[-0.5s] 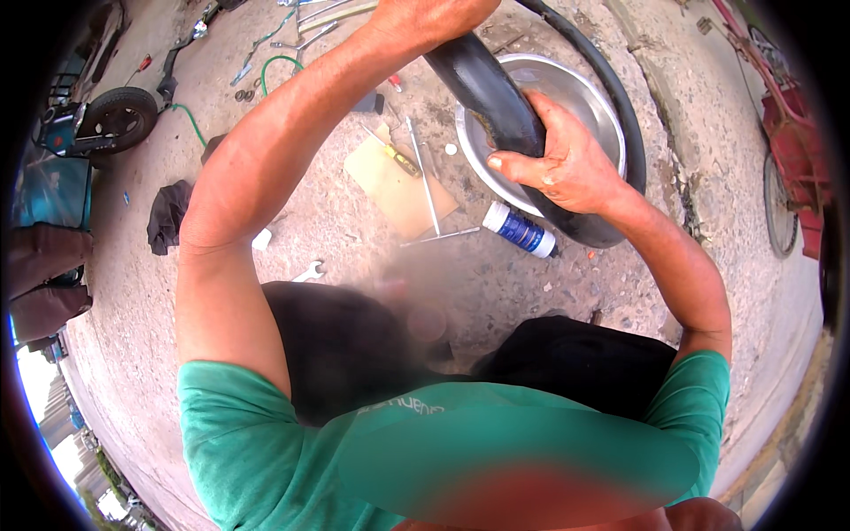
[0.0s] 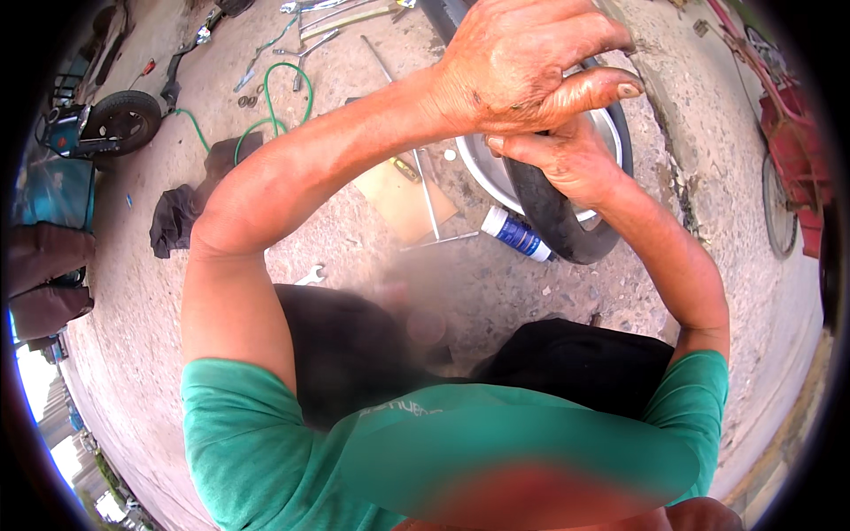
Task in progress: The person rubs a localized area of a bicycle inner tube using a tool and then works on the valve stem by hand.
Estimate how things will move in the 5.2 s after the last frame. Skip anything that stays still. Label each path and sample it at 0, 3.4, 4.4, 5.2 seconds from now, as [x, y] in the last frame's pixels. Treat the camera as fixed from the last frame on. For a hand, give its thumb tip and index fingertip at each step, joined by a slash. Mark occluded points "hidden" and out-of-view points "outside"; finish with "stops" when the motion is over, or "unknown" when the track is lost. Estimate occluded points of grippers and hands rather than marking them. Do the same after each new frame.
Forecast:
black rubber inner tube: [538, 192] [457, 94] hidden hidden
left hand: [613, 77]/[622, 30] [304, 29]/[309, 31] [244, 486]/[256, 491] [96, 328]/[115, 336]
right hand: [493, 136]/[491, 97] [460, 136]/[461, 114] unknown

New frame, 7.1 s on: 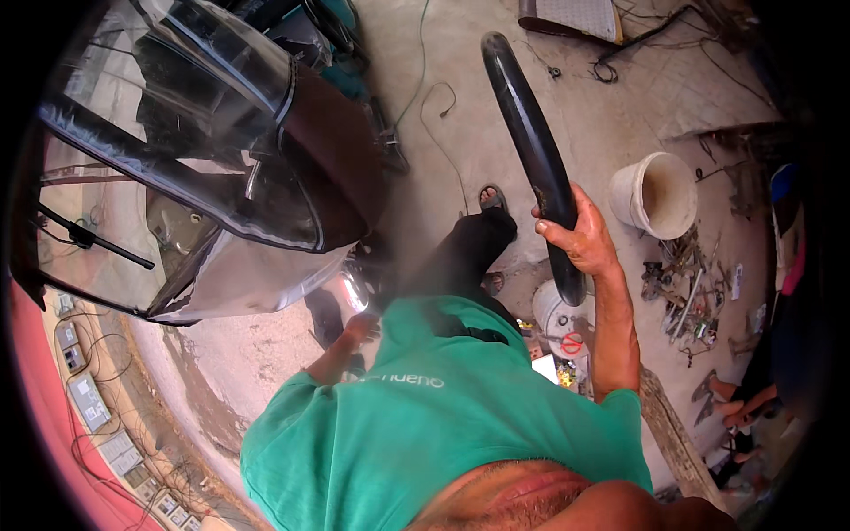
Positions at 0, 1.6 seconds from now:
black rubber inner tube: [538, 153] [484, 93]
left hand: [374, 314]/[378, 316] [521, 66]/[512, 83]
right hand: [544, 217]/[546, 178] [491, 37]/[469, 54]

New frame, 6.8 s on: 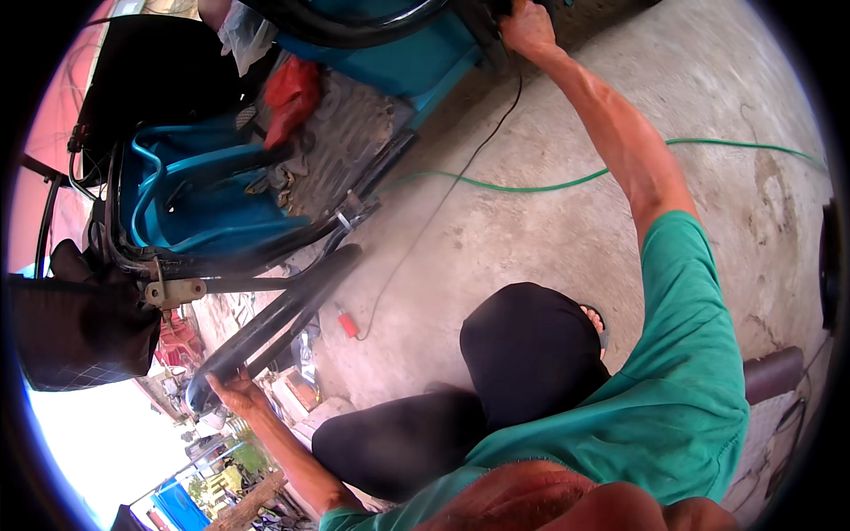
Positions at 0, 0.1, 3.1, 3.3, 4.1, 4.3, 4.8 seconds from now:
black rubber inner tube: [272, 323] [272, 322] [293, 368] [297, 366] [301, 368] stops
red rotary grinding tool: [348, 324] [348, 324] [308, 434] [316, 425] [302, 413] stops
left hand: [205, 376]/[209, 361] [205, 377]/[208, 361] [291, 435]/[304, 415] [292, 425]/[311, 404] [307, 414]/[292, 408] stops
right hand: [500, 11]/[506, 9] [502, 10]/[506, 8] [311, 382]/[302, 358] [314, 384]/[310, 360] [316, 384]/[313, 361] stops

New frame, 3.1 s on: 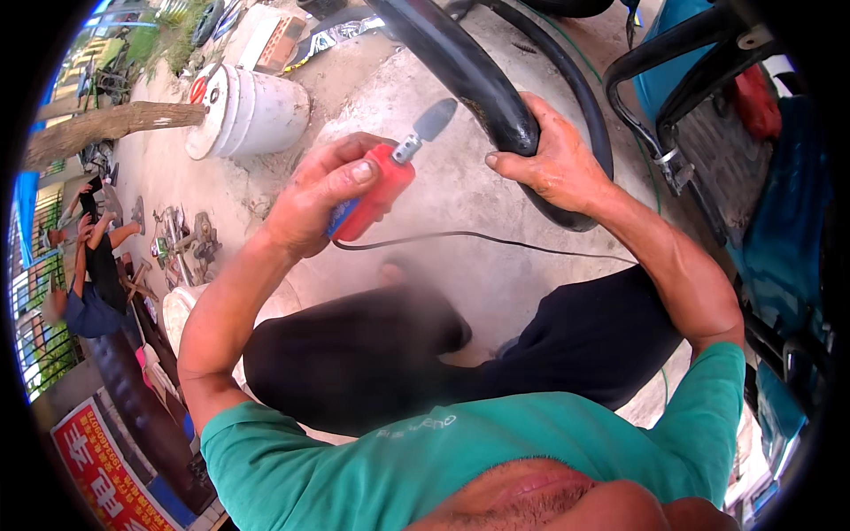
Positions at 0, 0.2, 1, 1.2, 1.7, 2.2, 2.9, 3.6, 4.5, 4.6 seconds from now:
black rubber inner tube: [489, 96] [499, 106] [477, 101] [477, 105] [470, 105] [471, 102] [474, 101] [475, 100] [467, 106] [467, 105]
red rotary grinding tool: [376, 187] [415, 200] [400, 142] [402, 141] [409, 141] [410, 139] [400, 126] [404, 135] [398, 130] [396, 131]
left hand: [356, 156]/[383, 139] [419, 173]/[437, 160] [422, 165]/[399, 115] [427, 165]/[403, 112] [432, 165]/[409, 113] [432, 158]/[408, 108] [428, 152]/[406, 97] [423, 153]/[403, 100] stops
right hand: [495, 156]/[504, 107] [498, 166]/[504, 123] [476, 153]/[486, 115] [473, 154]/[487, 114] [466, 158]/[480, 121] [467, 149]/[480, 118] [469, 148]/[478, 118] [467, 141]/[474, 118] [462, 142]/[486, 123] [462, 142]/[488, 126]

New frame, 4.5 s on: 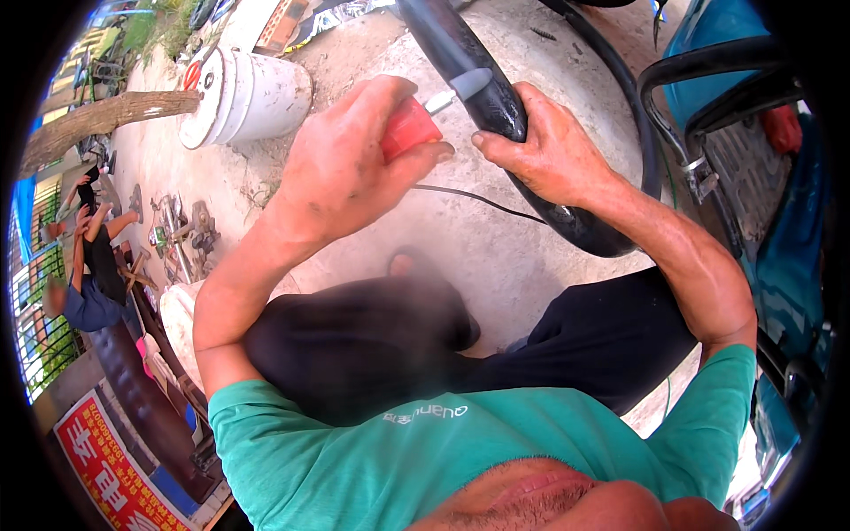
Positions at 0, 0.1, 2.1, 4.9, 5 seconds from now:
black rubber inner tube: [489, 98] [488, 98] hidden [508, 91] [510, 90]
left hand: [439, 156]/[412, 96] [439, 154]/[413, 94] [443, 153]/[422, 95] [434, 142]/[413, 77] [436, 147]/[417, 82]

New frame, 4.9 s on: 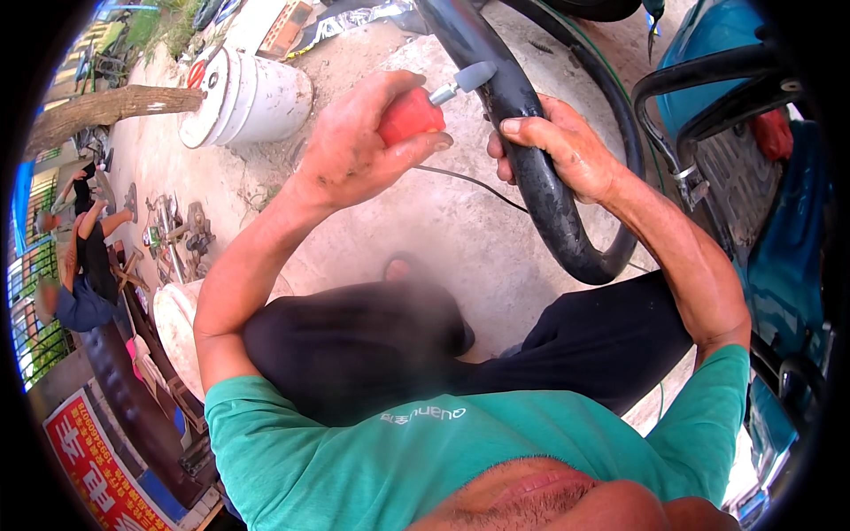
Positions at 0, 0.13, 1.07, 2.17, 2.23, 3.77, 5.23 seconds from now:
black rubber inner tube: [511, 98] [513, 98] [511, 96] [491, 108] [491, 108] [489, 113] [486, 122]
red rotary grinding tool: [410, 117] [420, 126] [396, 119] [412, 120] [416, 121] [409, 121] [427, 150]
left hand: [439, 145]/[422, 82] [441, 150]/[426, 86] [423, 145]/[403, 84] [433, 145]/[416, 87] [436, 143]/[420, 88] [430, 143]/[413, 89] [438, 176]/[428, 125]
right hand: [505, 124]/[493, 126] [508, 122]/[492, 126] [496, 128]/[496, 120] [485, 152]/[502, 129] [484, 153]/[501, 130] [488, 154]/[513, 134] [486, 161]/[510, 139]

